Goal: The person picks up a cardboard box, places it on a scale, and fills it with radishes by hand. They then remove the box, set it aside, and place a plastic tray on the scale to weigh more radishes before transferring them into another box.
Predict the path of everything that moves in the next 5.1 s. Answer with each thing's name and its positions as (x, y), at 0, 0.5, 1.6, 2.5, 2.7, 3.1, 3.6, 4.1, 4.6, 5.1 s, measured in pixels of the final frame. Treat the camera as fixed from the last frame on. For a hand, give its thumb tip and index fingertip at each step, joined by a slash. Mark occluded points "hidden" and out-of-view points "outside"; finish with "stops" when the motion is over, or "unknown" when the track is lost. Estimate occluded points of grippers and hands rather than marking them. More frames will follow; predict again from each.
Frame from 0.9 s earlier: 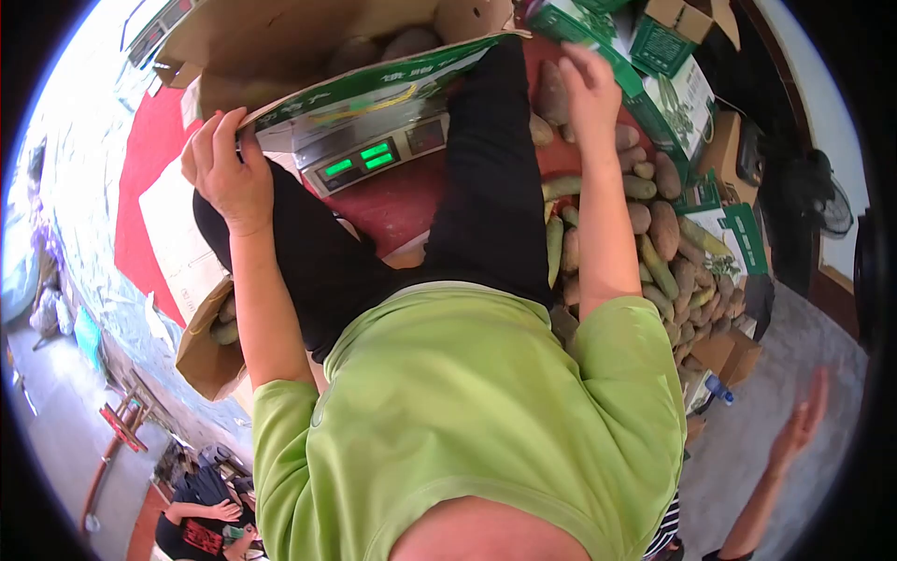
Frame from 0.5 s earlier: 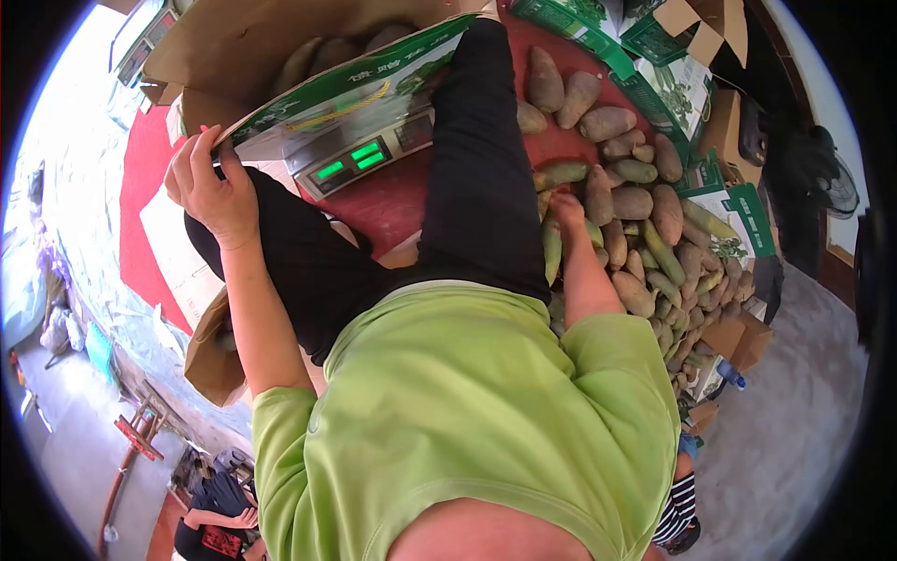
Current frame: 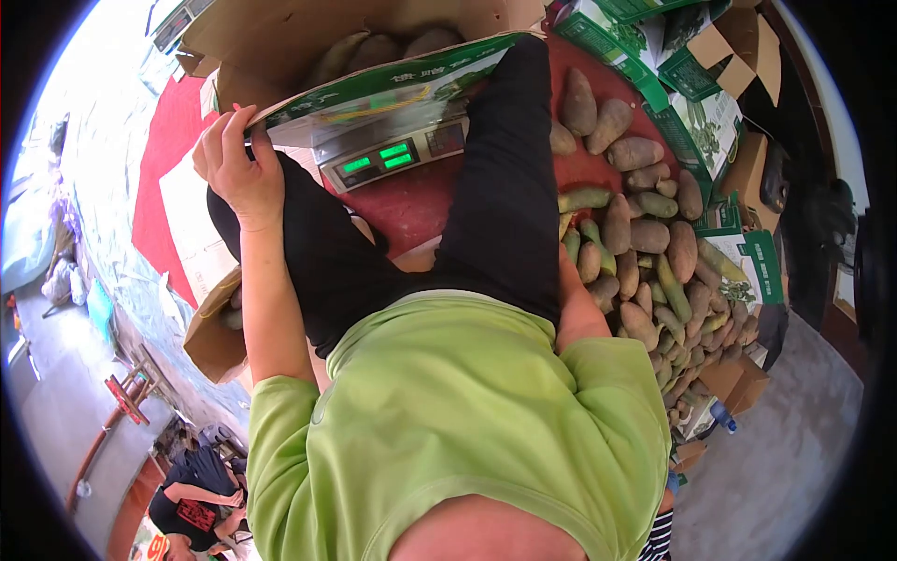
long green radish: hidden hidden (413, 11) (407, 34) stops
thick gray-green radish: hidden hidden hidden hidden hidden hidden (554, 241) (566, 273) (597, 228) (649, 141)
right hand: (533, 248)/(533, 244) (548, 223)/(547, 217) outside (539, 209)/(544, 201) (536, 212)/(540, 205) (542, 209)/(545, 202) (551, 247)/(563, 235) (555, 273)/(582, 272) (549, 269)/(571, 261) (643, 147)/(673, 131)

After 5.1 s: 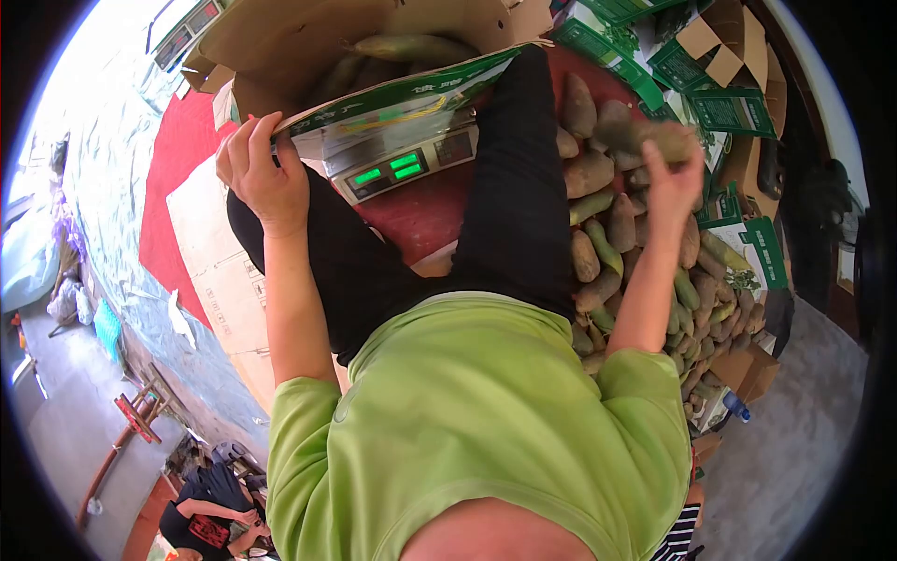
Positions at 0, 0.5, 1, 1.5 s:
thick gray-green radish: (649, 139) (357, 30) (418, 48) (418, 48)
right hand: (645, 144)/(672, 128) outside (605, 184)/(609, 177) (560, 267)/(568, 261)

